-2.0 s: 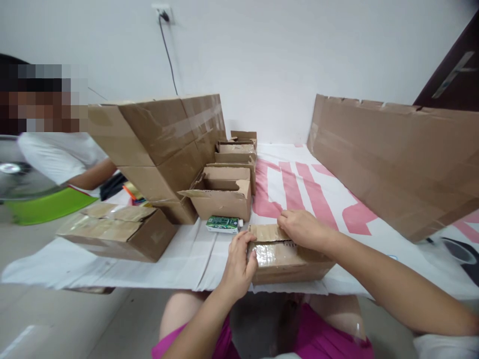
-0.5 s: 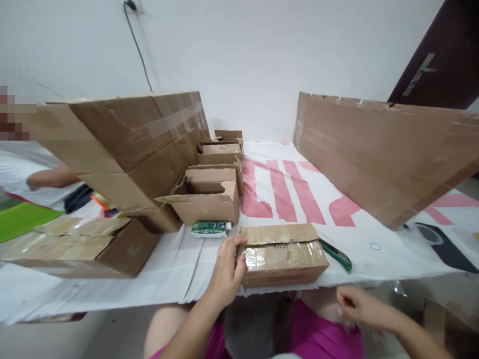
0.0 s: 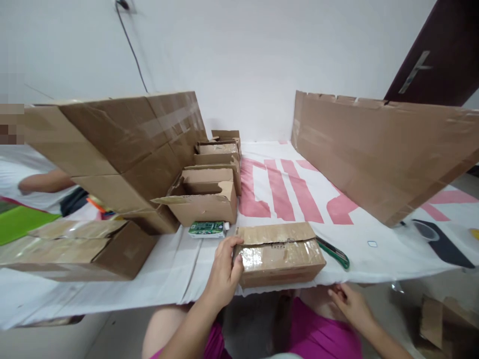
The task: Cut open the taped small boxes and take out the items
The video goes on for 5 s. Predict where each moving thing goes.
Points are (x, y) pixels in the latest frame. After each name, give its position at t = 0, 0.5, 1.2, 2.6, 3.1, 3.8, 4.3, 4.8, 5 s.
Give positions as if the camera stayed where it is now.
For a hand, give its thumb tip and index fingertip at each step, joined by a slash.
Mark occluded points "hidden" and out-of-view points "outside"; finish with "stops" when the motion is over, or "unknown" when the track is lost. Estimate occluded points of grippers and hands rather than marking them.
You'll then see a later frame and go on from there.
small cardboard box: (279, 254) (280, 255) (281, 263) (272, 265) (236, 258) (192, 250) (197, 254) stops
colorful snack bag: hidden hidden hidden (305, 230) (313, 229) (269, 262) (275, 259) (281, 257) (291, 224)
left hand: (238, 255)/(241, 242) (238, 256)/(241, 241) (246, 281)/(245, 266) (241, 306)/(227, 235) unknown
right hand: (330, 293)/(333, 298) (302, 312)/(299, 313) (322, 248)/(310, 243) (305, 243)/(299, 240) (309, 244)/(307, 238) (287, 263)/(284, 251) unknown

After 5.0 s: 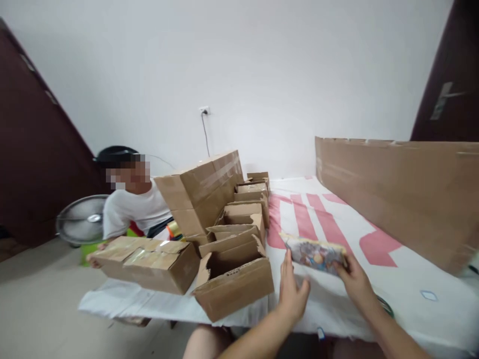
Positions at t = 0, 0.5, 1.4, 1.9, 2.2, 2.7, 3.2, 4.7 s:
small cardboard box: (234, 276) (234, 276) (245, 251) (252, 221) (251, 213) stops
colorful snack bag: (316, 255) (334, 276) (305, 308) (304, 306) (304, 305) (292, 298) (253, 240) (253, 240)
small taped cardboard box: (163, 265) (163, 265) (163, 265) (163, 265) (163, 265) (163, 265) (188, 266) hidden
small taped cardboard box: (118, 256) (118, 256) (118, 256) (118, 256) (118, 256) (118, 256) (118, 256) (169, 298)
open empty cardboard box: (239, 221) (239, 221) (239, 221) (251, 193) stops
left hand: (304, 278)/(289, 251) (294, 313)/(288, 285) (249, 270)/(242, 270) (256, 236)/(251, 235) (258, 225)/(253, 224) (285, 308)/(294, 272) (201, 234)/(196, 227) (135, 334)/(140, 313)
right hand: (330, 259)/(331, 253) (356, 269)/(351, 263) (327, 291)/(324, 284) (325, 292)/(323, 285) (326, 292)/(322, 284) (315, 295)/(313, 286) (313, 302)/(312, 298) unknown

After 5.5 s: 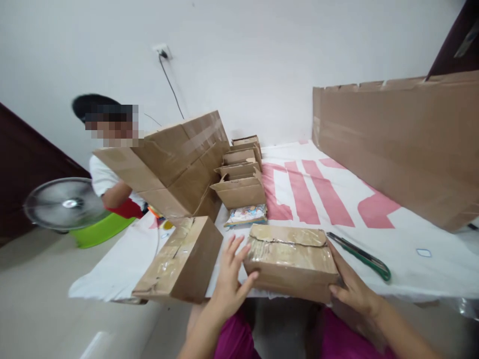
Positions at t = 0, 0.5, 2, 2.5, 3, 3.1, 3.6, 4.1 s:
small taped cardboard box: (290, 261) (302, 260) stops
green utility knife: (361, 256) (358, 251) (338, 244) (322, 248) (317, 246) (312, 244) (294, 249) (301, 254)
left hand: (250, 269)/(250, 251) (268, 278)/(266, 263) (259, 269)/(251, 252) (258, 254)/(255, 254) (257, 251)/(254, 247) (259, 251)/(254, 242) (259, 256)/(257, 249) (260, 256)/(258, 250)
right hand: (331, 286)/(328, 243) (362, 255)/(360, 246) (359, 252)/(344, 239) (338, 260)/(326, 240) (331, 258)/(321, 239) (325, 254)/(316, 236) (318, 249)/(303, 244) (337, 265)/(313, 255)

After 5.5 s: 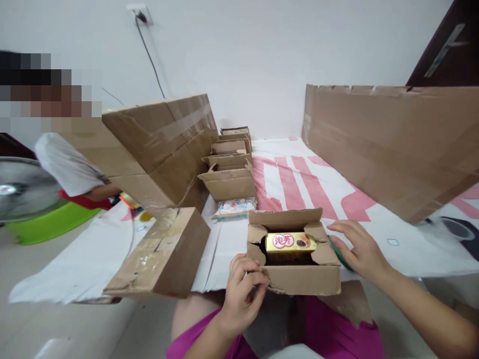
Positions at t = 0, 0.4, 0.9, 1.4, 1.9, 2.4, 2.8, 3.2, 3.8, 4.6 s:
small taped cardboard box: (293, 257) (293, 255) (299, 257) (284, 241) (270, 229) (295, 263) (295, 262) (289, 261) (291, 262) (283, 249)
yellow snack box: (290, 243) (289, 243) (293, 232) (345, 199) (337, 221) (343, 220) stops
left hand: (261, 278)/(267, 282) (259, 281)/(266, 283) (259, 278)/(266, 281) (251, 266)/(254, 265) (237, 261)/(239, 250) (267, 288)/(276, 291) (265, 285)/(275, 287) (267, 284)/(278, 282) (273, 319)/(272, 267) (255, 251)/(245, 231)
right hand: (332, 237)/(327, 230) (300, 254)/(293, 230) (316, 243)/(313, 226) (353, 213)/(363, 205) (342, 223)/(348, 213) (323, 277)/(313, 260) (320, 266)/(310, 250) (301, 247)/(292, 242) (299, 234)/(291, 222) (312, 233)/(308, 216)

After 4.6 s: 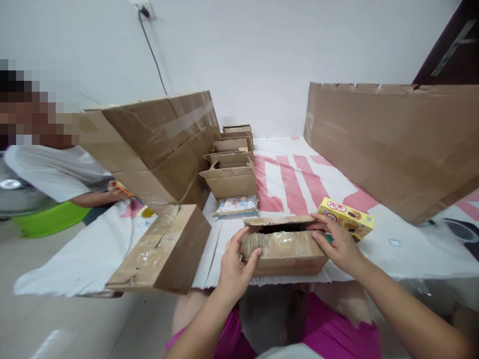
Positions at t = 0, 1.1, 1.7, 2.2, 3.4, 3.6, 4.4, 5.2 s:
small taped cardboard box: (284, 247) (280, 247) (280, 249) (283, 251) (295, 262) (298, 276) (301, 268) (297, 285)
left hand: (256, 249)/(246, 229) (256, 252)/(249, 234) (256, 254)/(249, 235) (256, 255)/(249, 236) (248, 299)/(258, 268) (257, 289)/(256, 267) (267, 277)/(263, 254) (256, 326)/(260, 313)
right hand: (314, 232)/(310, 215) (291, 236)/(293, 240) (288, 232)/(291, 236) (292, 226)/(293, 229) unknown

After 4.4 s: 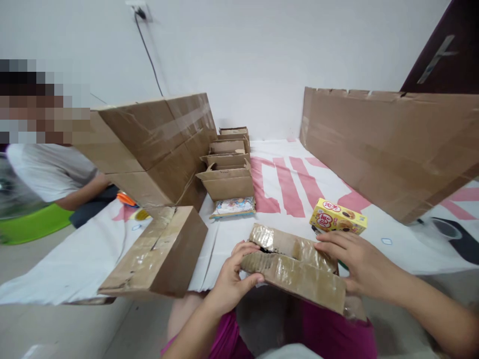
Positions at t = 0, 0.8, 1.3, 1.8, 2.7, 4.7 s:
small taped cardboard box: (298, 267) (295, 283) (292, 277) (288, 264) (283, 253) (232, 224)
yellow snack box: (339, 218) (339, 218) (339, 218) (339, 218) (339, 218) (303, 222)
left hand: (265, 277)/(261, 255) (255, 324)/(259, 312) (275, 322)/(269, 316) (266, 292)/(272, 286) (245, 265)/(259, 257) (275, 277)/(275, 233)
right hand: (327, 273)/(311, 248) (311, 245)/(293, 241) (282, 236)/(269, 235) (274, 225)/(272, 219) (287, 230)/(281, 217) (317, 237)/(302, 223)

